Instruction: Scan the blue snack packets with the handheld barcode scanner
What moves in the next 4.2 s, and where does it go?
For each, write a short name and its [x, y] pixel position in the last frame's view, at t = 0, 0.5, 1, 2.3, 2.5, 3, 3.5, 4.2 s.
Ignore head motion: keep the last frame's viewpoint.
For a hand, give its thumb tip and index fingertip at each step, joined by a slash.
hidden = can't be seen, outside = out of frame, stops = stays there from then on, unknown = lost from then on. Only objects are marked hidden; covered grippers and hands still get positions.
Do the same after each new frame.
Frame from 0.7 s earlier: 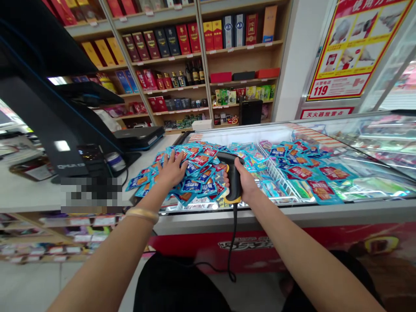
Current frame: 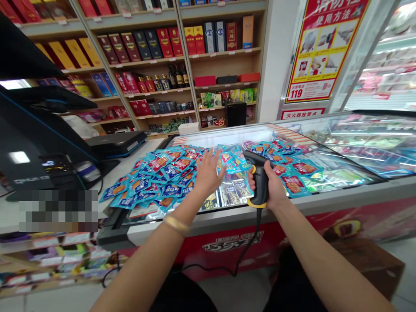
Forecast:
black and yellow barcode scanner: [259, 178] [298, 178] [285, 179] [233, 179] [220, 178] [222, 178] [282, 177] [321, 178]
blue snack packet: hidden [277, 169] [233, 167] [169, 150] hidden hidden hidden hidden
left hand: [224, 167]/[220, 151] [278, 178]/[277, 167] [238, 169]/[239, 178] [177, 157]/[176, 148] [180, 168]/[171, 159] [178, 162]/[168, 150] [253, 175]/[248, 157] [287, 189]/[291, 191]
right hand: [264, 158]/[253, 171] [309, 161]/[292, 169] [292, 161]/[278, 170] [234, 158]/[225, 171] [221, 160]/[211, 171] [223, 158]/[215, 170] [287, 155]/[275, 167] [333, 159]/[314, 169]

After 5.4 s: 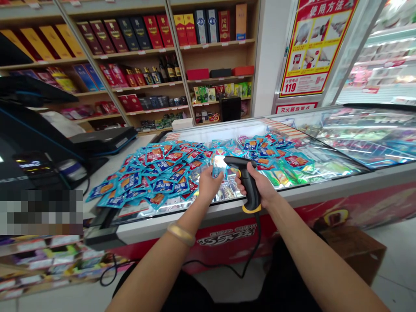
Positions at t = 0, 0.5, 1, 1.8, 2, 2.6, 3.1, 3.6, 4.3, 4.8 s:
black and yellow barcode scanner: [249, 184] [238, 177] [222, 174] [290, 167] stops
blue snack packet: [218, 162] [195, 152] hidden hidden hidden hidden hidden hidden hidden hidden
blue snack packet: hidden hidden hidden hidden hidden hidden [261, 163] [262, 164] [263, 161] [249, 155]
left hand: [222, 172]/[222, 172] [194, 157]/[196, 147] [173, 161]/[167, 149] [271, 168]/[259, 153] [268, 169]/[257, 154] [263, 171]/[255, 160] [259, 170]/[260, 161] [266, 172]/[261, 163] [266, 166]/[264, 164] [242, 154]/[247, 157]
right hand: [244, 162]/[238, 176] [238, 155]/[230, 169] [222, 155]/[213, 168] [295, 149]/[283, 159] [292, 148]/[279, 158] [292, 148]/[282, 159] [293, 149]/[281, 160] [293, 149]/[283, 160] [295, 148]/[283, 160] [297, 148]/[284, 161]

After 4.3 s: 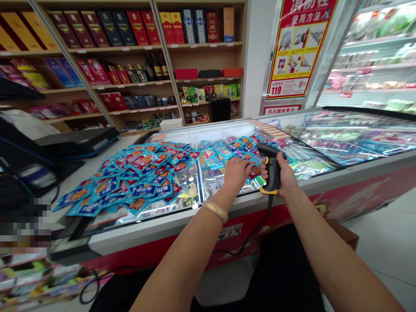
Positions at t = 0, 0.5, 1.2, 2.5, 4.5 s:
black and yellow barcode scanner: [272, 168] [272, 169] [269, 173] [221, 178] [271, 174]
blue snack packet: [249, 162] [235, 157] [238, 156] hidden hidden
left hand: [252, 166]/[250, 165] [228, 155]/[233, 158] [236, 160]/[235, 155] [166, 159]/[165, 147] unknown
right hand: [277, 149]/[266, 160] [278, 149]/[267, 161] [271, 154]/[260, 166] [221, 157]/[214, 170] [270, 153]/[262, 165]

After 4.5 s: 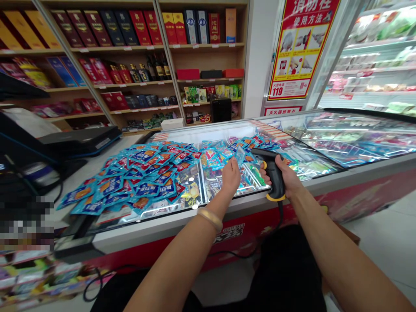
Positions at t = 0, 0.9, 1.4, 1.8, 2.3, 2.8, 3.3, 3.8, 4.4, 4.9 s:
black and yellow barcode scanner: [274, 174] [219, 183] [267, 170] [266, 170] [267, 169] [264, 174] [261, 174] [216, 179] [216, 178] [266, 169]
blue snack packet: hidden hidden hidden [245, 159] [238, 158] [230, 156] [218, 152] hidden hidden hidden
right hand: [273, 154]/[265, 165] [217, 163]/[209, 176] [269, 152]/[260, 163] [271, 151]/[260, 162] [273, 150]/[261, 162] [265, 154]/[257, 165] [261, 153]/[252, 165] [217, 159]/[208, 172] [218, 159]/[210, 172] [269, 150]/[259, 161]

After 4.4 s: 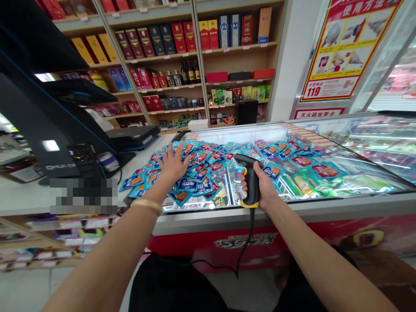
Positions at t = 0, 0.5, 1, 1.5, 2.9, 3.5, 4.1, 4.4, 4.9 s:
black and yellow barcode scanner: [251, 179] [307, 175] [307, 178] [304, 180] [244, 185] [248, 186] [280, 181] [312, 174] [316, 175]
blue snack packet: hidden [269, 170] [269, 168] hidden [174, 168] hidden hidden hidden hidden
left hand: [189, 155]/[180, 143] [264, 174]/[256, 157] [269, 173]/[264, 162] unknown
right hand: [253, 160]/[245, 173] [313, 156]/[298, 166] [313, 157]/[298, 168] [307, 159]/[295, 170] [244, 165]/[236, 177] [245, 165]/[239, 178] [281, 162]/[272, 172] [314, 155]/[304, 165] [321, 157]/[308, 162]

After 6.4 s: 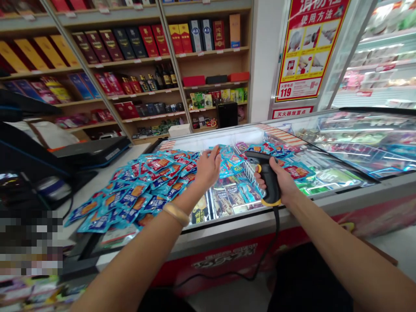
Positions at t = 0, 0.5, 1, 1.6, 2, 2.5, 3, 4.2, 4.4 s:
black and yellow barcode scanner: [268, 178] [245, 178] [287, 173] [311, 172] [312, 173] [294, 179] [298, 180] [301, 181] [293, 181]
blue snack packet: hidden hidden hidden [266, 151] [268, 163] [252, 170] [245, 167] [257, 159] [238, 145]
left hand: [218, 156]/[217, 147] [186, 165]/[183, 157] [236, 158]/[230, 144] [271, 152]/[265, 144] [273, 169]/[272, 157] [258, 181]/[248, 157] [247, 174]/[241, 160] [252, 159]/[254, 159] [237, 151]/[237, 144]
right hand: [267, 157]/[259, 168] [243, 159]/[237, 171] [286, 152]/[276, 162] [315, 152]/[303, 162] [314, 153]/[303, 164] [294, 158]/[285, 169] [296, 158]/[286, 170] [300, 158]/[289, 172] [293, 159]/[284, 171]

